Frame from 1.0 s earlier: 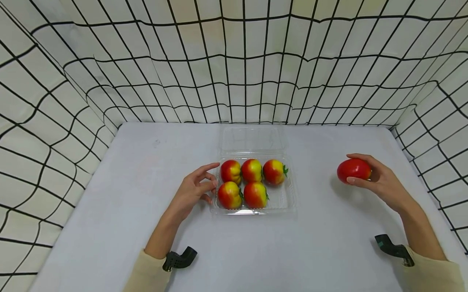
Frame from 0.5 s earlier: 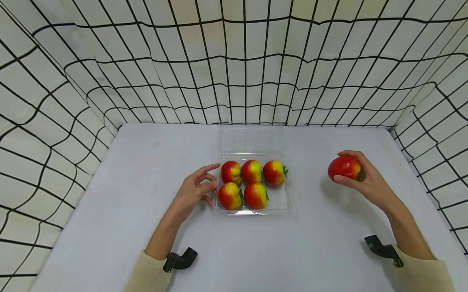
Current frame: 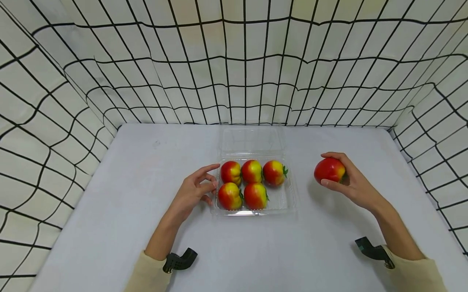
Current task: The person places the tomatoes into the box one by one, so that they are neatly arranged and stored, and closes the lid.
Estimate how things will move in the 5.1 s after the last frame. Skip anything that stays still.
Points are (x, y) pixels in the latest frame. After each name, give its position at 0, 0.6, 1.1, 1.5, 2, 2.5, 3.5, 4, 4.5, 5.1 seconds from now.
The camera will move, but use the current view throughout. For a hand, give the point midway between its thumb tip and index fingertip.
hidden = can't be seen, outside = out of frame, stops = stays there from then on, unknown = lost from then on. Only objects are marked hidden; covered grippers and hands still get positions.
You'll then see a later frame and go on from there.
red and yellow tomato: (330, 171) (315, 173) (299, 176) (287, 184) (280, 189) (278, 194) stops
left hand: (210, 174) (210, 174) (210, 174) (210, 174) (210, 174) (210, 175) (208, 168) (208, 155) (209, 154) (209, 152)
right hand: (313, 169) (303, 169) (287, 174) (277, 181) (270, 190) (268, 195) (285, 158) (282, 152) (278, 152) (278, 151)

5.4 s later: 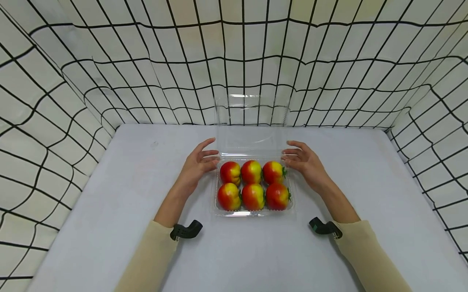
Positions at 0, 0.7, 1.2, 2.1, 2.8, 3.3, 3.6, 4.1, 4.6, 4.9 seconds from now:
red and yellow tomato: (277, 196) (277, 196) (277, 192) (277, 182) (277, 178) (276, 172) stops
clear plastic box with hinged lid: (254, 181) (254, 181) (255, 176) (255, 166) stops
left hand: (208, 150) (207, 131) (207, 123) (205, 138) (207, 164) (209, 175) (209, 178) stops
right hand: (277, 151) (283, 134) (290, 127) (294, 141) (292, 161) (287, 172) (285, 176) stops

